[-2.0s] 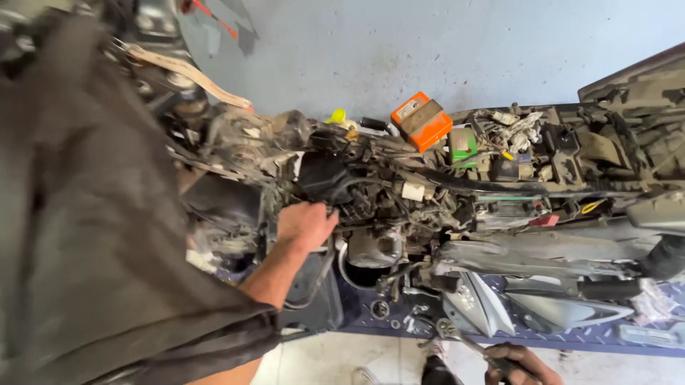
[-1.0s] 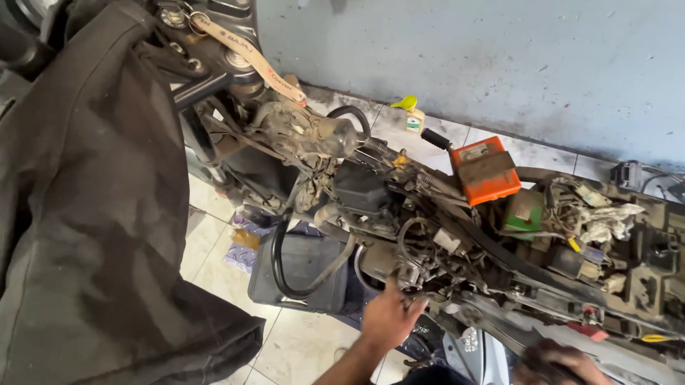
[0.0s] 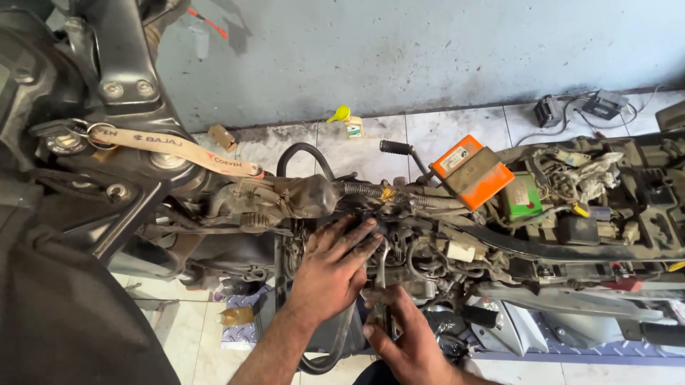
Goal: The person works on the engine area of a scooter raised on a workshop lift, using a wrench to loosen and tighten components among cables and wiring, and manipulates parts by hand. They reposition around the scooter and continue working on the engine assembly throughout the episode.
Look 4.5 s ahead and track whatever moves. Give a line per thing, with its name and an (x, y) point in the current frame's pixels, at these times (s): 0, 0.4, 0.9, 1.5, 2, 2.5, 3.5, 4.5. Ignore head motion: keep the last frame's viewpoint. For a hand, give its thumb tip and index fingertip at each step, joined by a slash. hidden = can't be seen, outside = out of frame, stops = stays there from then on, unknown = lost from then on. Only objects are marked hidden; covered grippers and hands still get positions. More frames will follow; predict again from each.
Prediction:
metal ratchet wrench: (381, 280) (367, 271) (408, 264) (413, 264) (378, 280) (389, 272) (368, 261) (321, 287)
left hand: (360, 268)/(378, 236) (356, 266)/(376, 230) (353, 266)/(378, 232) (366, 271)/(383, 246) (364, 263)/(383, 242) (364, 267)/(382, 241) (357, 260)/(375, 238) (308, 280)/(310, 259)
right hand: (369, 330)/(368, 298) (351, 318)/(353, 287) (428, 291)/(415, 257) (432, 285)/(418, 271) (391, 273)/(375, 269) (386, 282)/(382, 281) (366, 282)/(352, 281) (317, 303)/(312, 299)

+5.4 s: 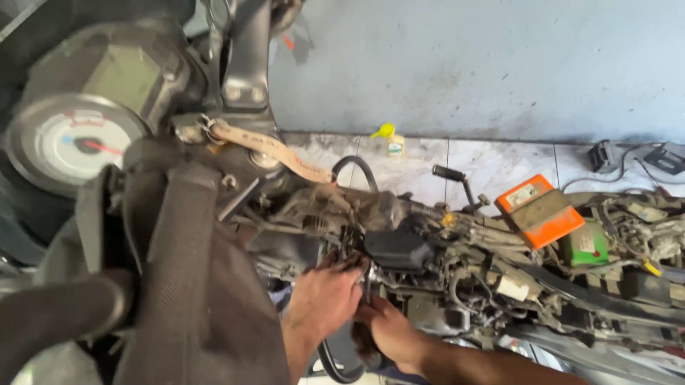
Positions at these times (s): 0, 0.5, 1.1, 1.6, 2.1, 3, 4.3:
metal ratchet wrench: (365, 294) (356, 273) (387, 294) (398, 284) (369, 288) (362, 299) (378, 276)
right hand: (361, 302)/(355, 303) (343, 297)/(333, 292) (381, 290)/(364, 299) (412, 271)/(382, 277) (401, 270)/(363, 292) (371, 300)/(358, 299) (365, 326)/(379, 295)

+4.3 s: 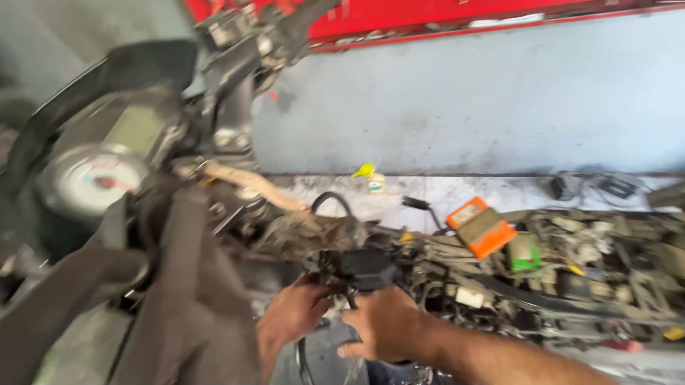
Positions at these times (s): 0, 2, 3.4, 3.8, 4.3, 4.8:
metal ratchet wrench: (352, 301) (335, 303) (354, 288) (357, 286) (366, 287) (363, 288)
motorcycle handlebar and steering assembly: (203, 173) hidden (227, 155) stops
left hand: (327, 305)/(336, 293) (322, 296)/(341, 278) (316, 301)/(338, 288) stops

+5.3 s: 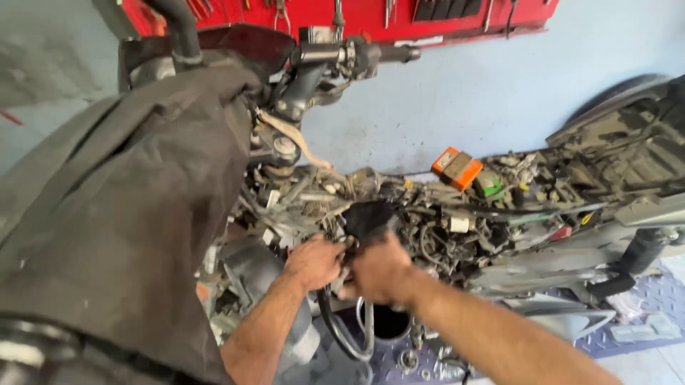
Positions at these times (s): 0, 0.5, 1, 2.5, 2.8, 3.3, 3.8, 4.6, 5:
left hand: (336, 261)/(342, 246) (337, 270)/(341, 254) (340, 259)/(352, 233) (344, 257)/(347, 243) (338, 257)/(345, 247) (338, 257)/(345, 246) (340, 259)/(343, 250) (338, 259)/(344, 246) (339, 257)/(346, 244)
right hand: (343, 292)/(359, 260) (356, 297)/(374, 269) (353, 282)/(375, 257) (353, 261)/(374, 254) (349, 278)/(378, 263) (344, 287)/(369, 267) stops

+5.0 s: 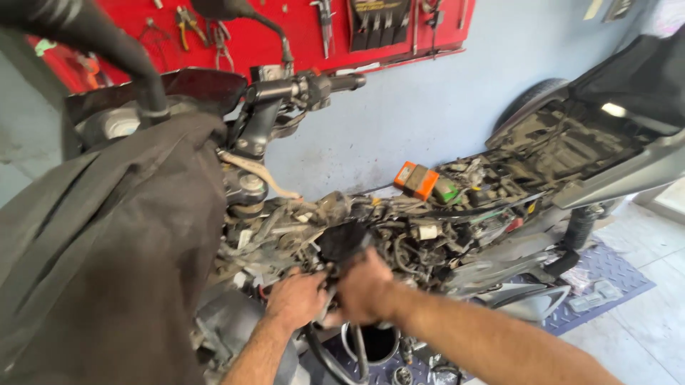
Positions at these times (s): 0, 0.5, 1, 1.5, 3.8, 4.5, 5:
metal ratchet wrench: (352, 260) (352, 253) (350, 257) (370, 262) (449, 353) (447, 350) (432, 293)
left hand: (319, 292)/(324, 277) (316, 295)/(322, 268) (318, 290)/(318, 279) (343, 291)/(333, 284) unknown
right hand: (331, 324)/(348, 291) (339, 307)/(353, 279) (339, 303)/(359, 278) (372, 287)/(376, 274) (453, 364)/(453, 363) (449, 362)/(455, 363) (428, 303)/(432, 293)

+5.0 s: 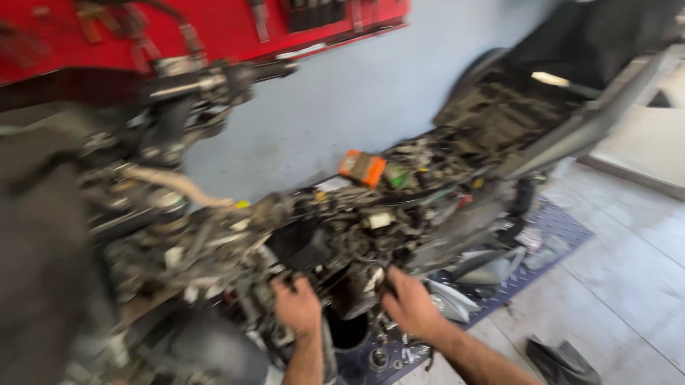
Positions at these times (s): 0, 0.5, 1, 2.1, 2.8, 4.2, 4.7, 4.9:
metal ratchet wrench: (385, 284) (334, 245) (352, 252) (333, 237) (329, 229) (327, 237) (323, 238) (325, 246)
left hand: (299, 275)/(277, 279) (295, 276)/(286, 278) (298, 277)/(288, 279) (311, 259)/(319, 237) (310, 258)/(315, 246) stops
right hand: (382, 295)/(386, 284) (330, 253)/(339, 234) (351, 258)/(348, 238) (329, 284)/(346, 255) (314, 290)/(342, 261) stops

